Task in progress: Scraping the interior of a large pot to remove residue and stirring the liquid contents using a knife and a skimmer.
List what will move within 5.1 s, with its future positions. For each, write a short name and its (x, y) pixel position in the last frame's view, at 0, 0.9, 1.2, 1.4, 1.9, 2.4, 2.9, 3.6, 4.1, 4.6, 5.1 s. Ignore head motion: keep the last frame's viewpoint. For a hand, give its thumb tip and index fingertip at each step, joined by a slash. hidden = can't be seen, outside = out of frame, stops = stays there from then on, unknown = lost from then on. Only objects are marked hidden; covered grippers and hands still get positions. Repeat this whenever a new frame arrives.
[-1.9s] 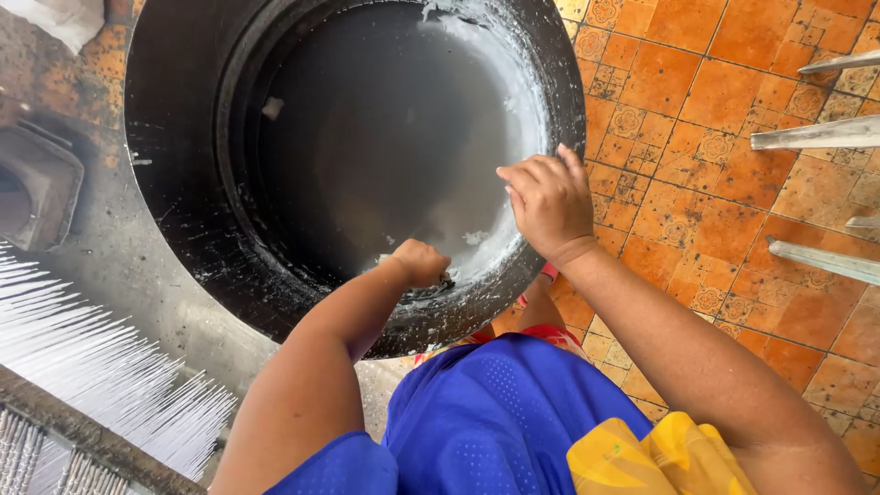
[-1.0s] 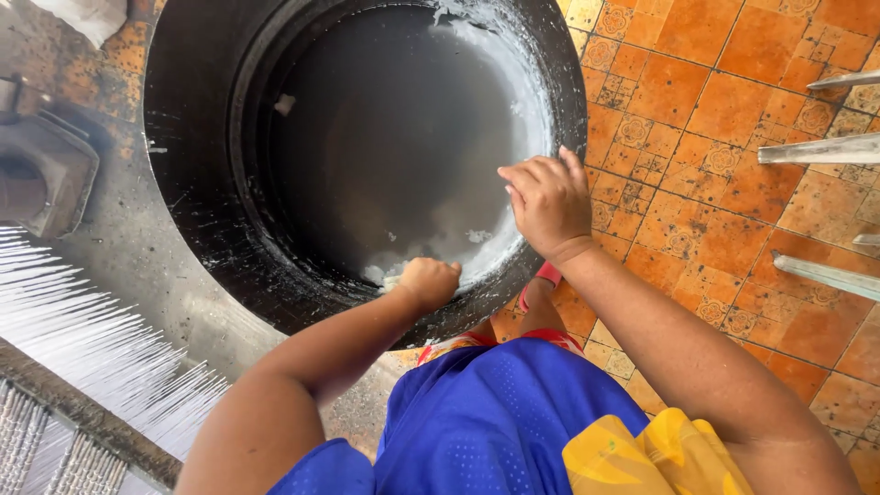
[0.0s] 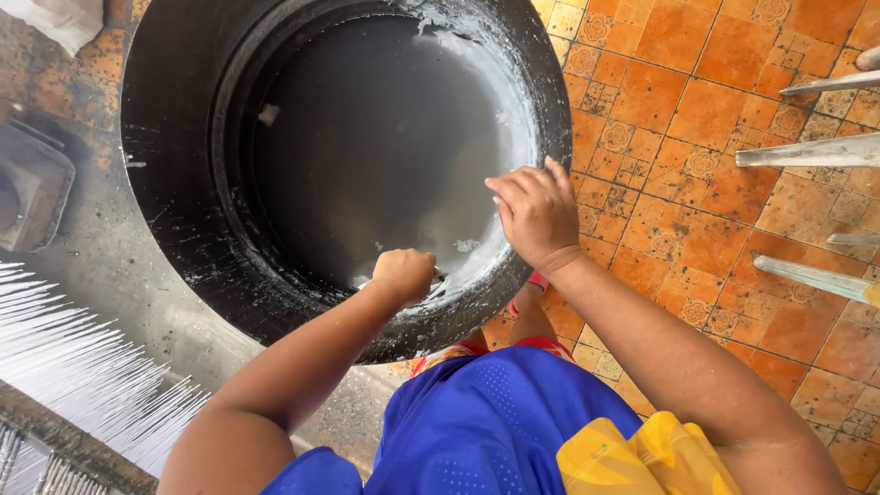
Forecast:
knife with pale handle and dark rag: (436, 281) (443, 287) (440, 293) (439, 293) (440, 265) (429, 296) (431, 277) (430, 262) (459, 265) (447, 291) (438, 297)
left hand: (428, 275)/(422, 274) (441, 281)/(432, 281) (434, 287)/(428, 289) (433, 291)/(430, 289) (452, 236)/(454, 232) (427, 296)/(431, 292) (429, 274)/(428, 266) (426, 263)/(416, 260) (457, 260)/(446, 263) (447, 286)/(440, 284) (441, 294)/(438, 292)

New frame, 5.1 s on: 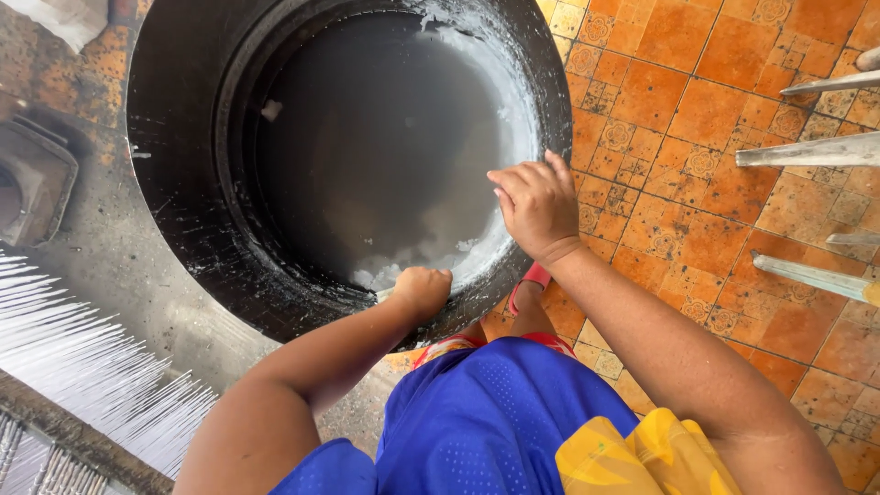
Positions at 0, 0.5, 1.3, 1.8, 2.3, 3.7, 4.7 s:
knife with pale handle and dark rag: (437, 290) (449, 274) (430, 271) (392, 238) (334, 253) (384, 269) (413, 270)
left hand: (441, 287)/(438, 285) (442, 274)/(440, 263) (428, 259)/(425, 252) (384, 245)/(382, 236) (320, 262)/(316, 256) (394, 261)/(386, 258) (416, 260)/(417, 250)

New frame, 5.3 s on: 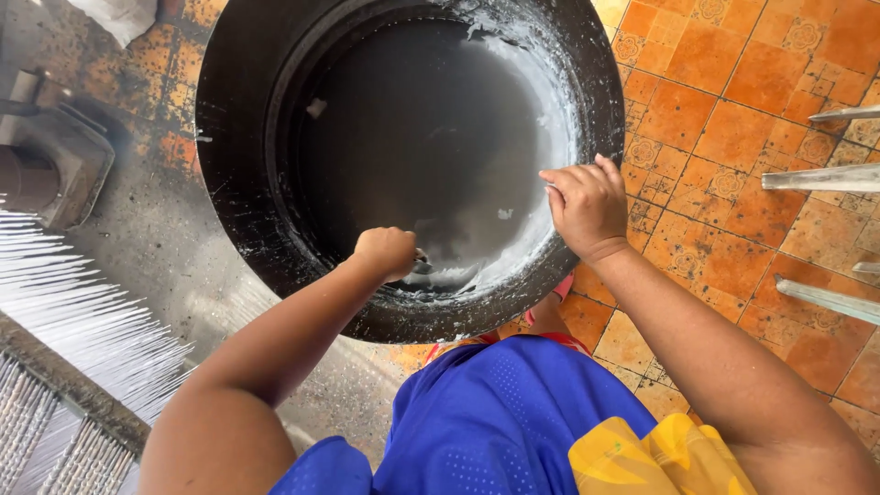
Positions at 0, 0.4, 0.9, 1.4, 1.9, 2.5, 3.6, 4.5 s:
knife with pale handle and dark rag: (419, 258) (365, 296) (379, 299) (400, 289) (390, 289) (473, 256) (477, 273) (468, 284)
left hand: (409, 258)/(404, 253) (379, 279)/(366, 287) (369, 295)/(380, 281) (407, 280)/(401, 272) (388, 282)/(392, 279) (468, 258)/(460, 255) (482, 259)/(478, 268) (475, 271)/(472, 276)

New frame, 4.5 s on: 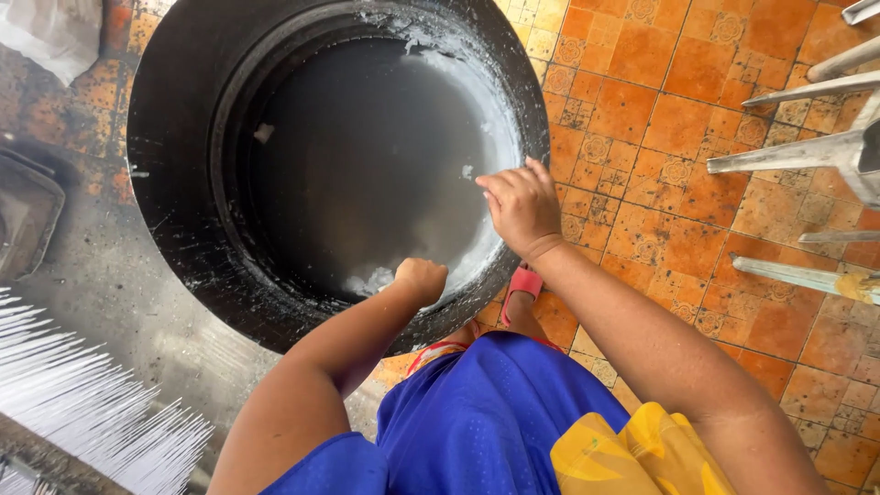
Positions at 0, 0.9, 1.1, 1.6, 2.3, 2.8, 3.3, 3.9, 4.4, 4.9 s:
knife with pale handle and dark rag: (428, 293) (430, 292) (428, 298) (417, 293) (418, 294) (403, 279) (363, 278) (354, 328) (330, 351) (185, 415)
left hand: (433, 280)/(431, 285) (435, 288)/(430, 287) (429, 295)/(422, 292) (423, 284)/(418, 289) (430, 284)/(424, 287) (400, 264)/(394, 268) (354, 284)/(344, 281) (347, 386)/(348, 358) (351, 381)/(354, 375) (229, 457)/(201, 445)
right hand: (486, 192)/(479, 181) (486, 193)/(480, 183) (486, 193)/(479, 182) (488, 192)/(480, 182) (489, 191)/(481, 180) (489, 192)/(481, 180) (490, 194)/(482, 183) (477, 195)/(468, 192) (461, 269)/(448, 261) (225, 457)/(210, 434)

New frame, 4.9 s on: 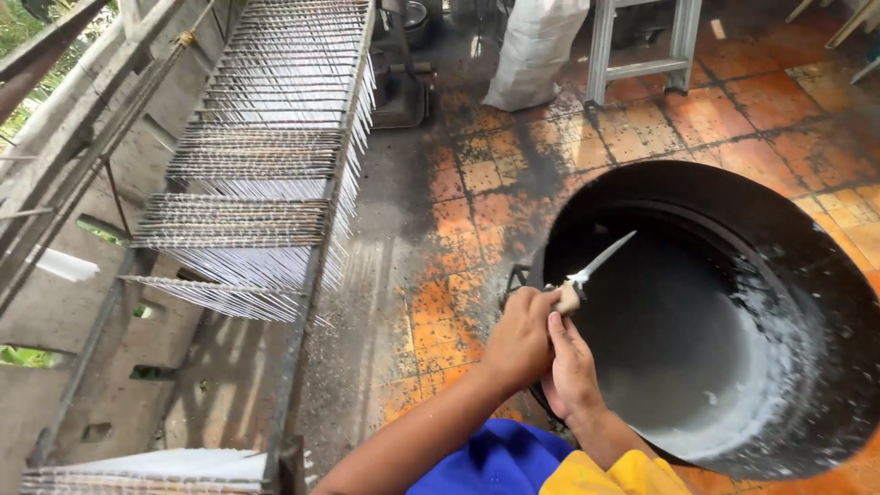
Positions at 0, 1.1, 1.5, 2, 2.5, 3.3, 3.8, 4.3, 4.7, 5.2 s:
knife with pale handle and dark rag: (582, 278) (594, 174) (562, 148) (579, 156) (599, 167) (553, 1) outside outside outside outside
left hand: (554, 319)/(553, 296) (575, 166)/(576, 162) (551, 141)/(549, 138) (555, 144)/(570, 147) (600, 164)/(602, 166) (523, 15)/(534, 3) outside outside outside unknown
right hand: (555, 316)/(540, 298) (544, 203)/(549, 196) (533, 173)/(538, 173) (530, 180)/(534, 181) (548, 179)/(553, 179) (534, 27)/(531, 28) outside outside outside outside

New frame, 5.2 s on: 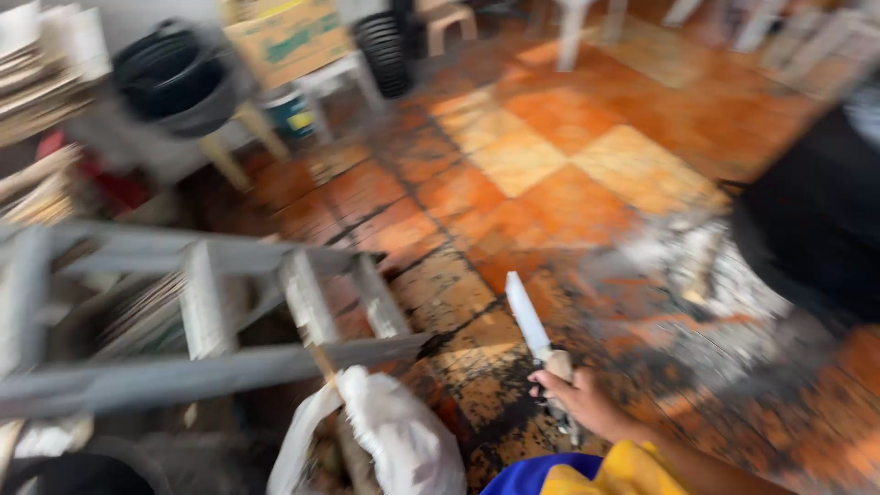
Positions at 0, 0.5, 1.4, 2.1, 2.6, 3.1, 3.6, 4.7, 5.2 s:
knife with pale handle and dark rag: (543, 351) (853, 336) outside outside outside outside outside outside outside
right hand: (542, 376)/(530, 381) (839, 351)/(802, 360) outside outside outside outside outside outside outside

